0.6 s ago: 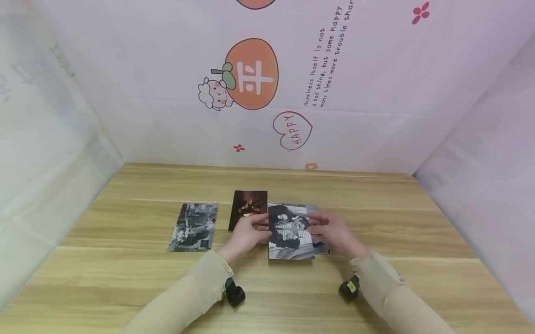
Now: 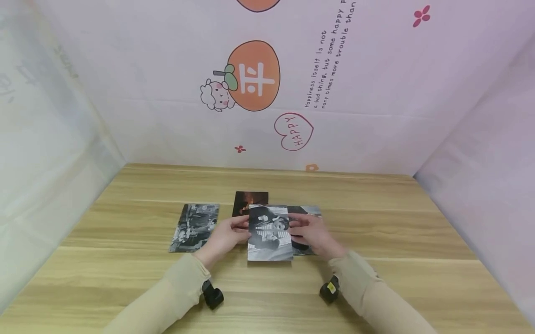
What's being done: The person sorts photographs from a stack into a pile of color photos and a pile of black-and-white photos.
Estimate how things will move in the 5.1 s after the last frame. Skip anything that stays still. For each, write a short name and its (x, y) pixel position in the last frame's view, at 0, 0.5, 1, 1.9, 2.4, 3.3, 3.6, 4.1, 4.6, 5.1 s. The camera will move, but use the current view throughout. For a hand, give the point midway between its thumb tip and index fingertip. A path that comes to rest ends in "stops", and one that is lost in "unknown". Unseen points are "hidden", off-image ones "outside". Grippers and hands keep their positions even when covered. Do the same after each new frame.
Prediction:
black-and-white photo of people in striped shirts: (269, 233) (248, 230) (226, 229) (200, 229) stops
left hand: (255, 226) (233, 224) (211, 224) (186, 224) (183, 223) (182, 225) (183, 223) (202, 220) (232, 217) (255, 219)
right hand: (294, 223) (272, 219) (251, 218) (226, 223) (222, 224) (220, 224) (221, 222) (240, 219) (262, 220) (285, 217)

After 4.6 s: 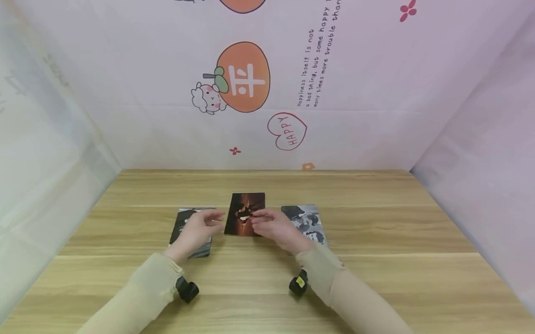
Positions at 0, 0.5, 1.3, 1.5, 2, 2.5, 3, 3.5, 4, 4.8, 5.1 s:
black-and-white portrait photo of two men: (305, 227) (305, 227) (305, 227) (305, 227) (305, 227) (305, 227) (305, 229) (305, 229) (304, 228) (288, 228) (280, 228)
left hand: (228, 219) (251, 220) (280, 223) (283, 226) (288, 228) (291, 227) (292, 228) (293, 228) (290, 227) (275, 226) (266, 227)
right hand: (258, 221) (281, 217) (317, 217) (322, 217) (330, 218) (329, 219) (328, 219) (330, 218) (328, 218) (313, 221) (304, 221)

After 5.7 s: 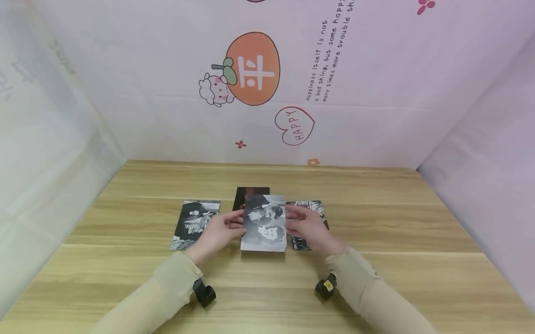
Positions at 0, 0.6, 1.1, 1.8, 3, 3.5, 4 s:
black-and-white portrait photo of two men: (265, 223) (232, 222) (206, 224) (196, 225) stops
left hand: (250, 221) (218, 221) (193, 225) (180, 227) (183, 223) (198, 221) (228, 215)
right hand: (290, 215) (258, 215) (235, 215) (224, 216) (224, 215) (238, 214) (267, 211)

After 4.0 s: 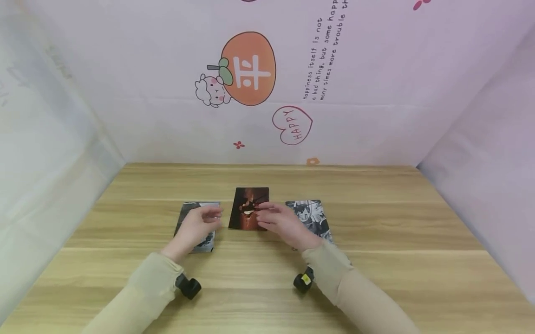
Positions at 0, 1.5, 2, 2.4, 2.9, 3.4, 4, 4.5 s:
left hand: (227, 216) (287, 217) (293, 220) (294, 222) stops
right hand: (265, 211) (328, 206) (336, 209) stops

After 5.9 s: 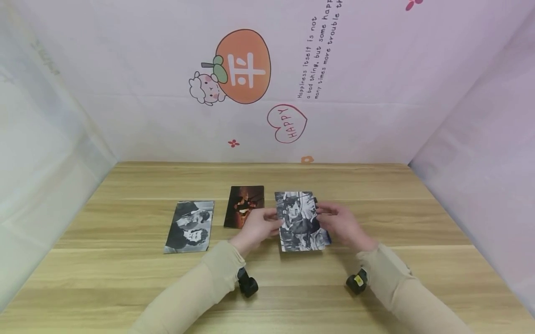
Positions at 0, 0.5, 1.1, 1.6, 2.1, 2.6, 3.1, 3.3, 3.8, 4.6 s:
black-and-white manga-style picture: (298, 221) (277, 217) (241, 213) (216, 218) (199, 223) (190, 223) stops
left hand: (286, 216) (264, 214) (229, 208) (203, 214) (186, 221) (179, 221) stops
right hand: (321, 211) (301, 209) (268, 205) (242, 210) (225, 212) (218, 215) stops

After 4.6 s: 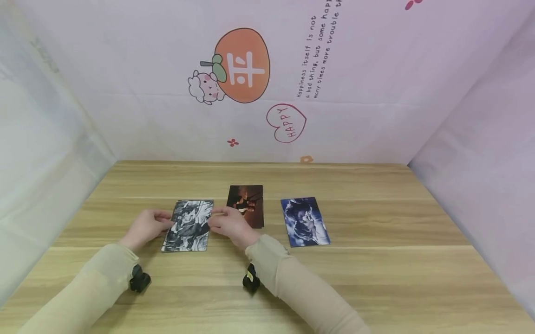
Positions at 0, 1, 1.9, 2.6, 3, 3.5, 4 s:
left hand: (176, 222) (212, 208) (252, 212) (276, 216) (285, 220) (292, 221) (292, 220)
right hand: (214, 216) (250, 212) (291, 212) (318, 210) (328, 208) stops

